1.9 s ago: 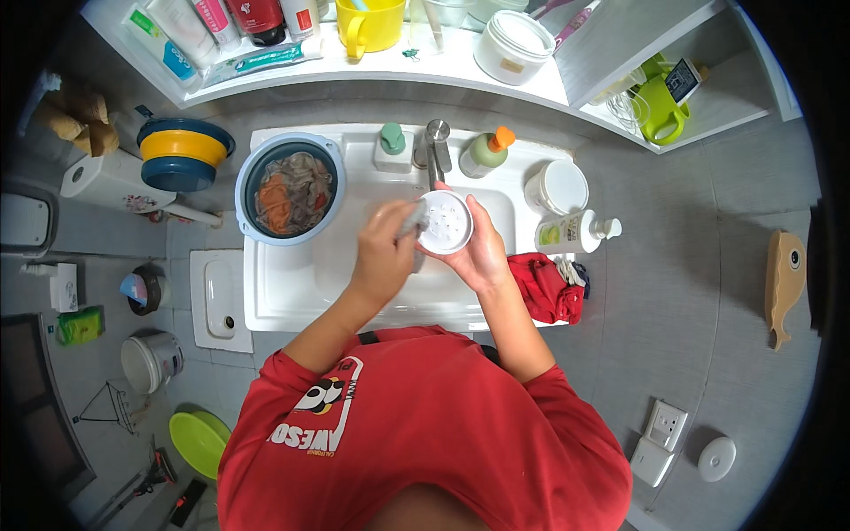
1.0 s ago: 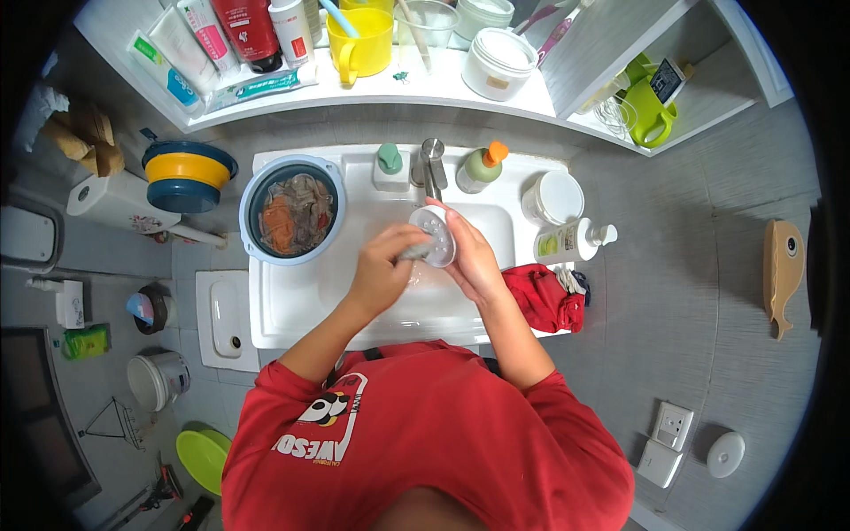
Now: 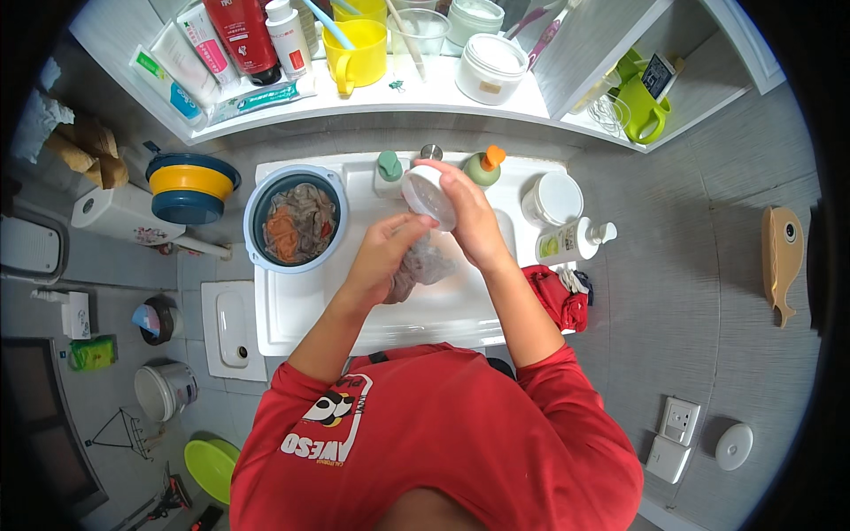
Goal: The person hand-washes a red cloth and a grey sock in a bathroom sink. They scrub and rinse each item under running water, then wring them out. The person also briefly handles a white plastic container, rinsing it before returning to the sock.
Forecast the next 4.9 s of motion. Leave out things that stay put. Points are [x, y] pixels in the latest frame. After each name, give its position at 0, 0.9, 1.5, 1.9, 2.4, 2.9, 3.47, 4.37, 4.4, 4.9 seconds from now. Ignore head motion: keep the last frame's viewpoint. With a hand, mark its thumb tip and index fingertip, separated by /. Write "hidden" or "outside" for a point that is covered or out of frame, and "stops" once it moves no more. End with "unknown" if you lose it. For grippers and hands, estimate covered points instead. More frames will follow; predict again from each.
round white plastic lid: [428, 196] [485, 224] [466, 262] hidden hidden hidden [445, 262] stops
grey sock: [418, 264] [382, 279] [370, 292] [376, 285] [408, 277] [411, 264] [407, 285] [390, 279] [391, 279] [395, 286]
left hand: [422, 231]/[435, 224] [370, 234]/[376, 234] [365, 257]/[369, 254] [369, 275]/[376, 269] [396, 275]/[406, 258] [395, 262]/[399, 254] [401, 257]/[410, 256] [384, 262]/[386, 263] [383, 263]/[386, 263] [390, 263]/[396, 265]
right hand: [446, 176]/[417, 168] [524, 187]/[470, 162] [475, 244]/[462, 249] [458, 265]/[461, 264] [420, 252]/[397, 265] [427, 257]/[426, 249] [403, 253]/[406, 262] [396, 273]/[392, 269] [382, 280]/[381, 275] [397, 253]/[400, 264]

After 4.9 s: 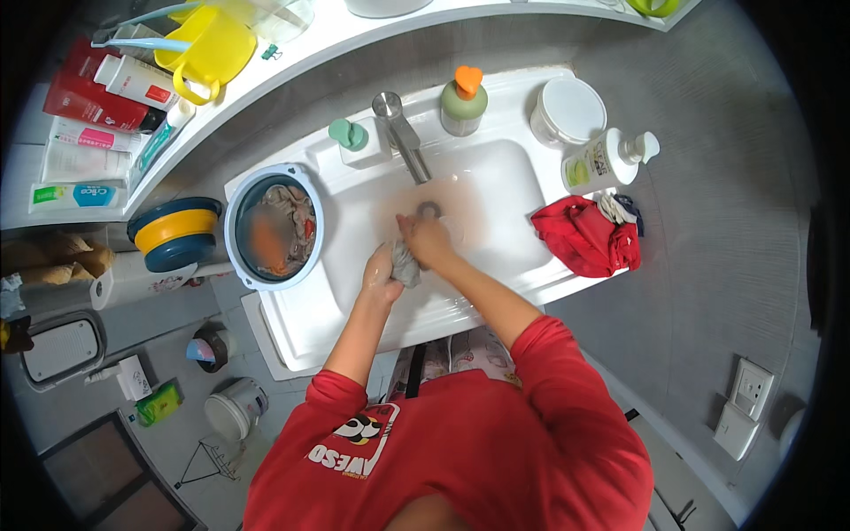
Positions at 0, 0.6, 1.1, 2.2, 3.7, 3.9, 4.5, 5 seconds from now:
grey sock: [405, 264] [414, 263] [400, 260] [403, 264] [385, 247] [395, 249] [407, 259] [416, 266]
left hand: [393, 240]/[400, 240] [394, 262]/[393, 240] [364, 237]/[383, 235] [393, 227]/[401, 227] [390, 252]/[387, 237] [371, 248]/[375, 238] [387, 231]/[405, 231] [375, 225]/[408, 227]
right hand: [395, 228]/[405, 238] [416, 235]/[406, 246] [430, 264]/[431, 268] [388, 226]/[397, 227] [397, 251]/[399, 242] [412, 234]/[408, 240] [369, 245]/[385, 250] [397, 216]/[396, 228]

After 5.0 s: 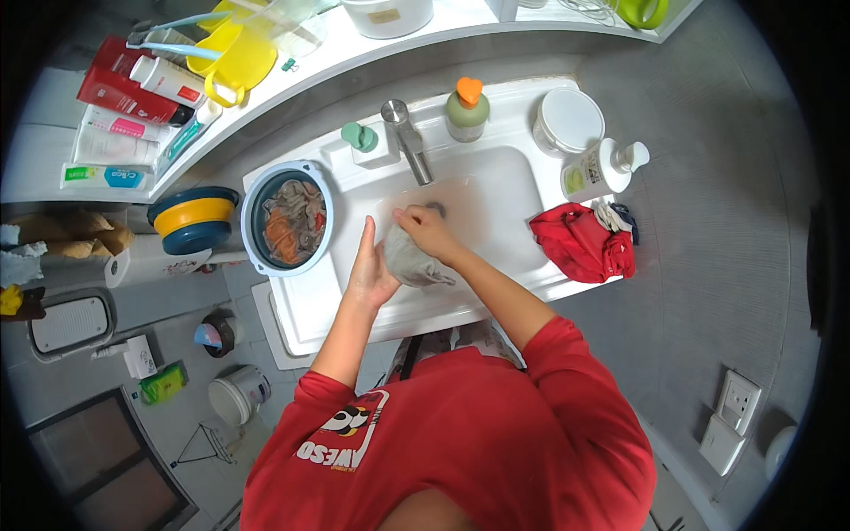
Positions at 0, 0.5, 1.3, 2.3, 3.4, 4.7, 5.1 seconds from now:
grey sock: [414, 262] [401, 253] [450, 222] [420, 232] [432, 217] [429, 235] [431, 232]
left hand: [378, 222]/[409, 225] [387, 234]/[395, 236] [437, 226]/[437, 226] [421, 222]/[430, 224] [419, 225]/[430, 228] [407, 259]/[397, 253] [407, 266]/[398, 251]
right hand: [399, 214]/[398, 226] [402, 246]/[396, 243] [468, 213]/[471, 193] [410, 248]/[411, 242] [415, 243]/[416, 234] [459, 233]/[456, 218] [455, 239]/[451, 233]

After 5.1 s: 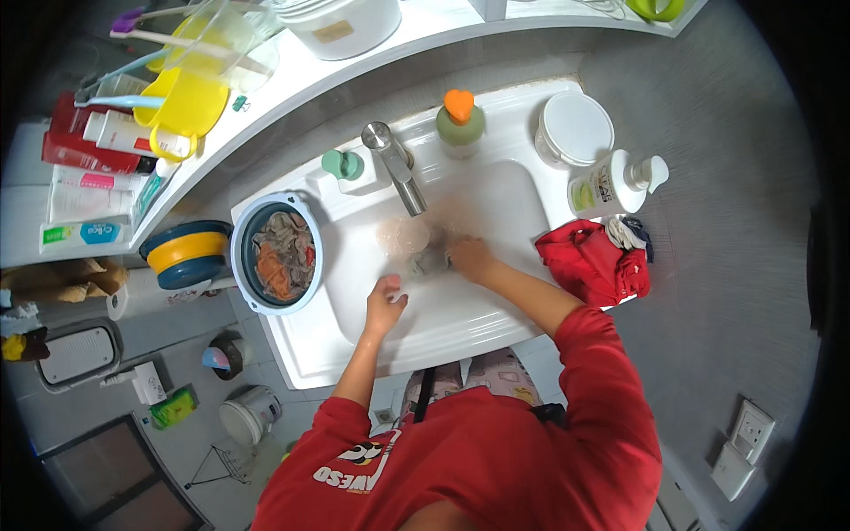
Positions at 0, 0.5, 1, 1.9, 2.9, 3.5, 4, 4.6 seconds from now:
round white plastic lid: [404, 236] [404, 236] [404, 236] [404, 236] [427, 240] [446, 236] [461, 233] [418, 259]
grey sock: [432, 255] [427, 259] [422, 263] [401, 294] [314, 340] [303, 336] [307, 346] [307, 346]
left hand: [407, 294]/[398, 277] [418, 263]/[411, 237] [414, 272]/[413, 248] [377, 218]/[375, 246] [320, 343]/[311, 336] [325, 345]/[321, 335] [353, 345]/[354, 338] [410, 271]/[418, 262]
right hand: [457, 262]/[453, 254] [446, 257]/[435, 243] [424, 254]/[406, 265] [374, 288]/[386, 290] [439, 237]/[444, 240] [413, 261]/[416, 248] [467, 237]/[476, 233] [442, 271]/[442, 258]

